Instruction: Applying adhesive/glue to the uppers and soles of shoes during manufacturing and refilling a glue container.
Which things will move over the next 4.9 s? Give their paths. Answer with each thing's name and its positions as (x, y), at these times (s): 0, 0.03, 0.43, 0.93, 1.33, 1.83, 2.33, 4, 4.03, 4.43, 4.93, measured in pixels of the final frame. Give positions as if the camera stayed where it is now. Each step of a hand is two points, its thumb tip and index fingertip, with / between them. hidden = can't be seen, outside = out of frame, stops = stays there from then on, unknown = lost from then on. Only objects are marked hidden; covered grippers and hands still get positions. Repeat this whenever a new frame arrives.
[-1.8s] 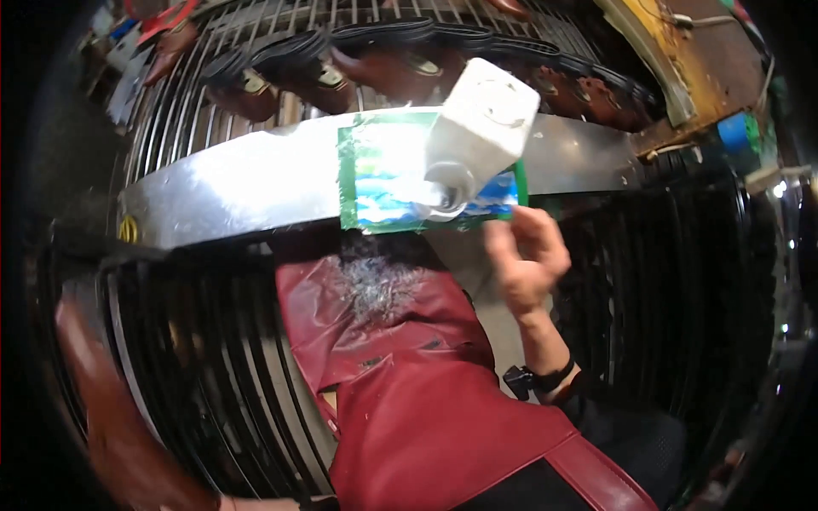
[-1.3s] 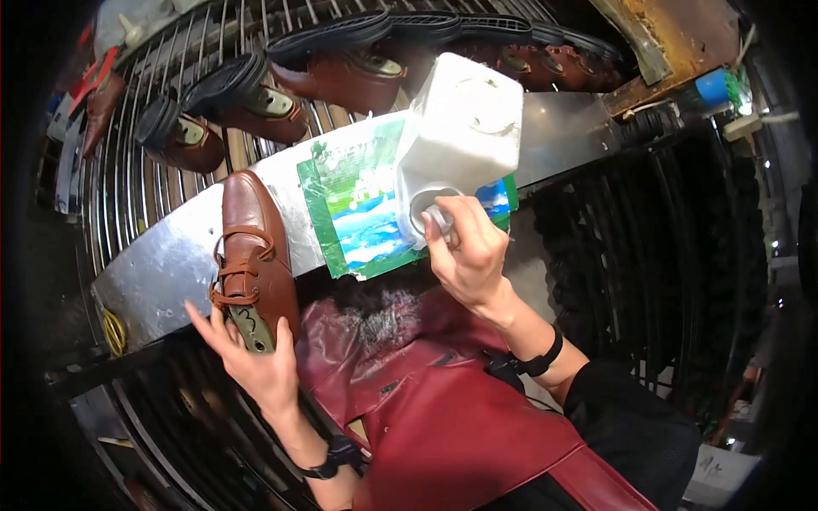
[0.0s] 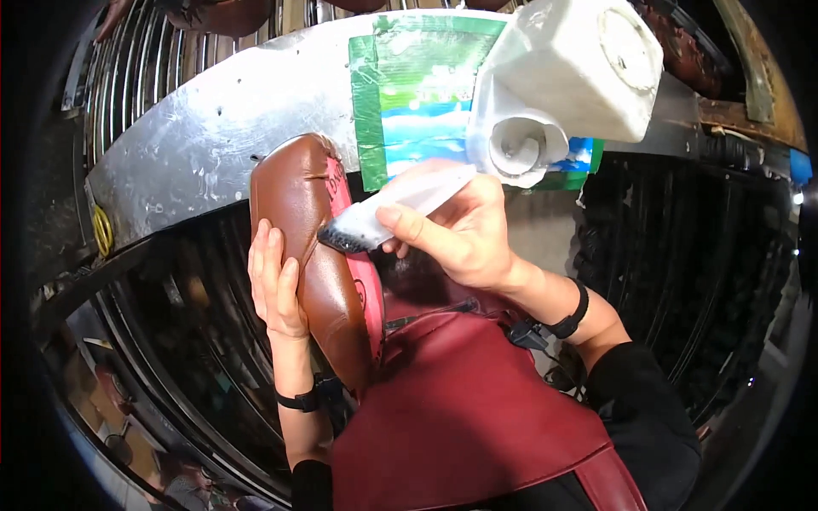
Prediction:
brown leather shoe on a last: (320, 262) (318, 260) (324, 258) (322, 261) (335, 266) (332, 241) (257, 102) (320, 245) (319, 250) (303, 237) (309, 231)
white glue brush with black bristles: (396, 207) (394, 204) (373, 95) (423, 307) (466, 320) (485, 427) (487, 165) (463, 350) (464, 361) (516, 412) (439, 184)
left hand: (303, 260)/(287, 255) (300, 260)/(287, 255) (302, 260)/(297, 254) (301, 253)/(291, 244) (314, 247)/(288, 224) (279, 220)/(270, 176) (276, 168)/(226, 102) (261, 256)/(278, 214) (259, 256)/(276, 215) (276, 259)/(280, 215) (331, 253)/(293, 212)
right hand: (390, 209)/(386, 201) (386, 205)/(382, 197) (358, 96)/(364, 97) (421, 322)/(407, 303) (453, 346)/(436, 320) (473, 433)/(457, 421) (476, 179)/(470, 155) (445, 370)/(446, 357) (445, 376)/(447, 362) (493, 413)/(473, 419) (452, 182)/(424, 174)

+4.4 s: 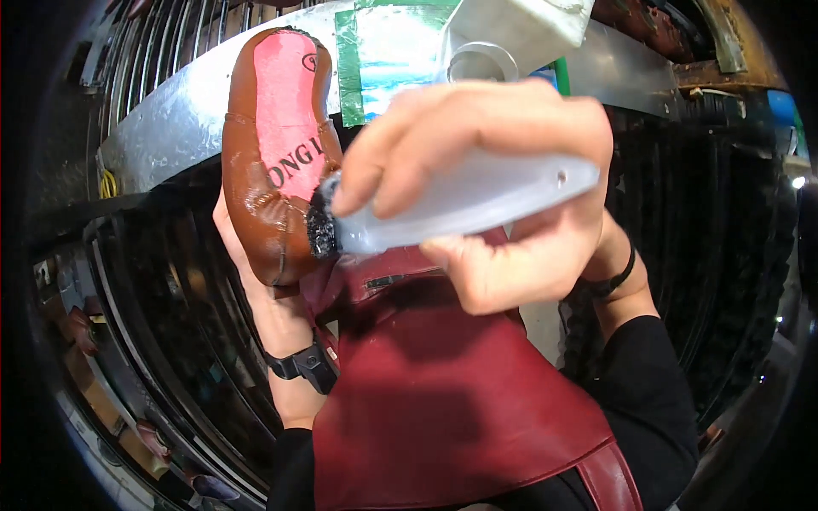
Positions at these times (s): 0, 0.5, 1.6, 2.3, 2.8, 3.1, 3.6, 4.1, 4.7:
brown leather shoe on a last: (281, 156) (287, 155) (192, 20) (224, 4) stops
white glue brush with black bristles: (454, 204) (363, 23) (480, 51) (464, 64) (538, 84) (492, 84) (490, 89) (344, 90) (384, 270)
left hand: (255, 171)/(263, 136) (303, 166)/(275, 140) (174, 17)/(161, 28) unknown
right hand: (434, 230)/(395, 197) (364, 8)/(352, 19) (496, 52)/(489, 42) (519, 37)/(495, 40) (543, 74)/(535, 74) (485, 81)/(492, 78) (492, 75)/(480, 87) (335, 79)/(333, 90) (398, 278)/(370, 259)

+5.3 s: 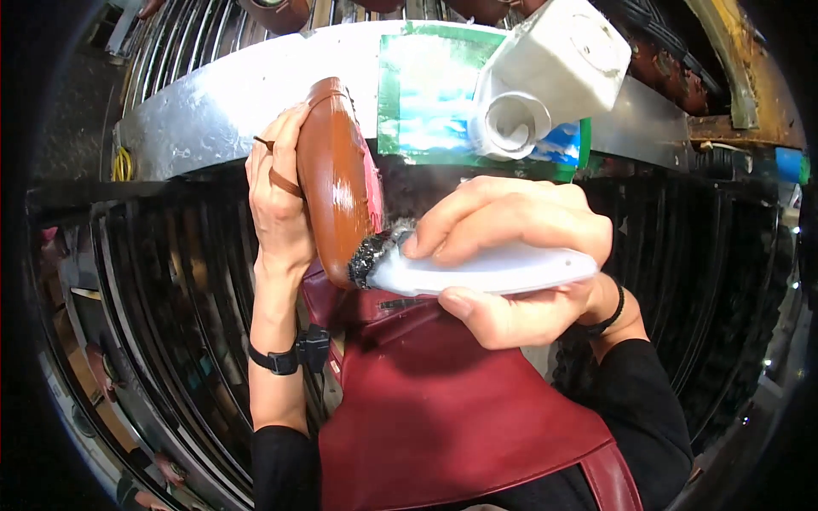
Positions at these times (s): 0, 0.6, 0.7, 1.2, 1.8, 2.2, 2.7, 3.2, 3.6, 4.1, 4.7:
brown leather shoe on a last: (337, 181) (278, 49) (267, 51) (360, 201) (362, 202) (354, 198) (343, 189) (330, 179) (345, 190) (352, 202) (332, 187)
white glue brush with black bristles: (473, 268) (470, 91) (518, 114) (536, 142) (470, 241) (465, 258) (479, 274) (561, 231) (483, 166) (514, 67) (469, 245)
left hand: (329, 164)/(304, 106) (287, 117)/(251, 55) (268, 116)/(237, 65) (320, 236)/(309, 189) (298, 209)/(310, 171) (299, 186)/(318, 155) (281, 163)/(310, 165) (349, 198)/(329, 156) (278, 234)/(282, 176) (294, 267)/(282, 190) (269, 237)/(268, 174)
right hand: (452, 285)/(445, 250) (465, 87)/(461, 82) (523, 106)/(518, 106) (557, 125)/(536, 136) (461, 249)/(460, 239) (456, 271)/(457, 258) (459, 290)/(458, 271) (534, 269)/(542, 170) (515, 152)/(494, 164) (530, 35)/(511, 58) (461, 236)/(458, 233)

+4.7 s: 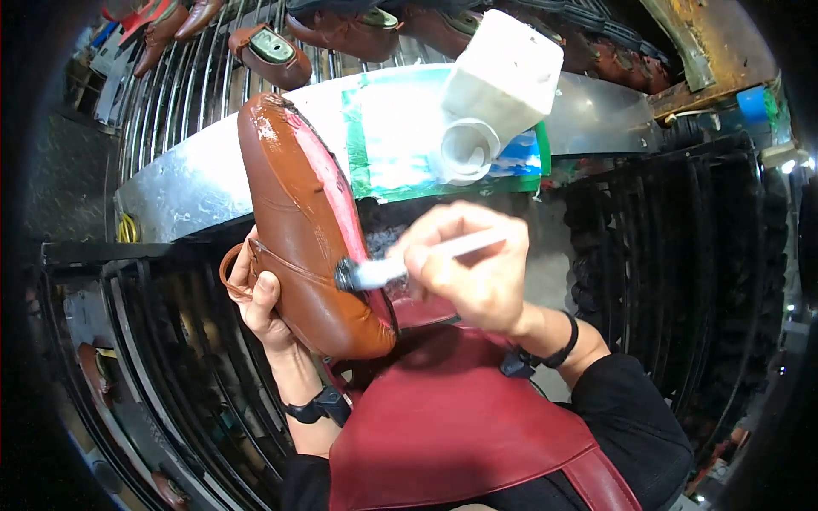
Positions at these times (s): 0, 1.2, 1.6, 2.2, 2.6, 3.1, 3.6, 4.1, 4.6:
brown leather shoe on a last: (313, 230) (232, 199) (203, 108) (278, 45) hidden hidden hidden (262, 61) (262, 61)
white glue brush with black bristles: (422, 257) (478, 149) hidden hidden hidden hidden hidden hidden hidden
black rubber sole: hidden hidden hidden hidden hidden (610, 352) (617, 332) (638, 163) (662, 87)
black rubber sole: hidden hidden hidden hidden hidden (609, 391) (607, 361) (636, 215) (678, 150)
left hand: (265, 277)/(259, 226) (232, 229)/(192, 210) (189, 74)/(175, 82) (277, 17)/(259, 25) (655, 262)/(649, 256) (603, 363)/(600, 352) (611, 331)/(605, 330) (631, 190)/(614, 155) (626, 109)/(609, 86)
right hand: (413, 250)/(412, 248) (489, 165)/(492, 135) (528, 165)/(535, 152) (570, 390)/(566, 392) (574, 369)/(567, 371) (606, 399)/(590, 407) (600, 365)/(593, 366) (638, 262)/(628, 253) (689, 173)/(674, 170)

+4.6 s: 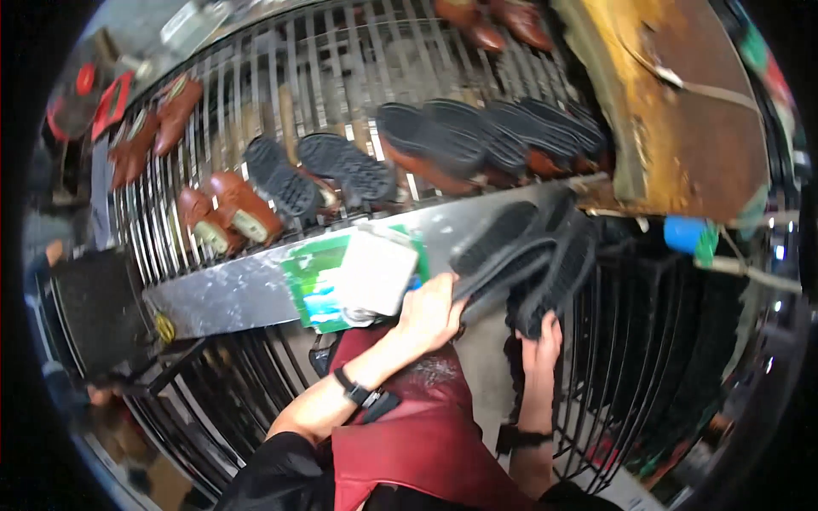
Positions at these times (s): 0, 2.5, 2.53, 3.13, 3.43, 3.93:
white glue brush with black bristles: hidden (386, 331) (384, 330) (271, 299) (279, 328) (278, 260)
black rubber sole: (505, 272) (273, 309) (276, 309) (274, 319) stops
black rubber sole: (560, 272) (459, 263) stops
left hand: (458, 294)/(449, 273) (273, 334)/(266, 320) (275, 333)/(267, 319) (264, 333)/(277, 320) stops
right hand: (548, 308)/(542, 296) (385, 334)/(389, 332) (384, 333)/(389, 330) (280, 304)/(274, 301) (291, 344)/(287, 342) (274, 261)/(281, 255)

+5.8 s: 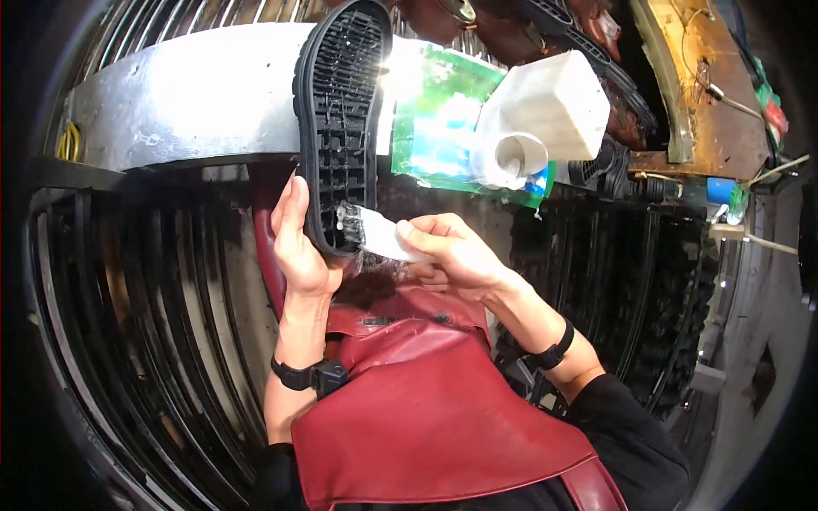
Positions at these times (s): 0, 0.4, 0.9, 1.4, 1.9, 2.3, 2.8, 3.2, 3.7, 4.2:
white glue brush with black bristles: (383, 234) (343, 157) (321, 208) (351, 143) (400, 218) (482, 188) (558, 229) (609, 236) (608, 210) (591, 162)
black rubber sole: (339, 125) (325, 135) (320, 138) (311, 123) (256, 115) outside outside outside stops
left hand: (287, 181)/(330, 161) (275, 174)/(316, 156) (275, 171)/(308, 157) (277, 199)/(299, 167) (211, 173)/(268, 144) outside outside (596, 200)/(617, 172) (570, 192)/(586, 154) (559, 188)/(572, 145)
right hand: (399, 227)/(402, 255) (357, 151)/(371, 138) (350, 208)/(371, 197) (369, 156)/(370, 187) (421, 231)/(422, 237) (501, 206)/(484, 223) (568, 247)/(551, 258) (608, 245)/(599, 253) (608, 218)/(600, 219) (590, 170)/(593, 168)

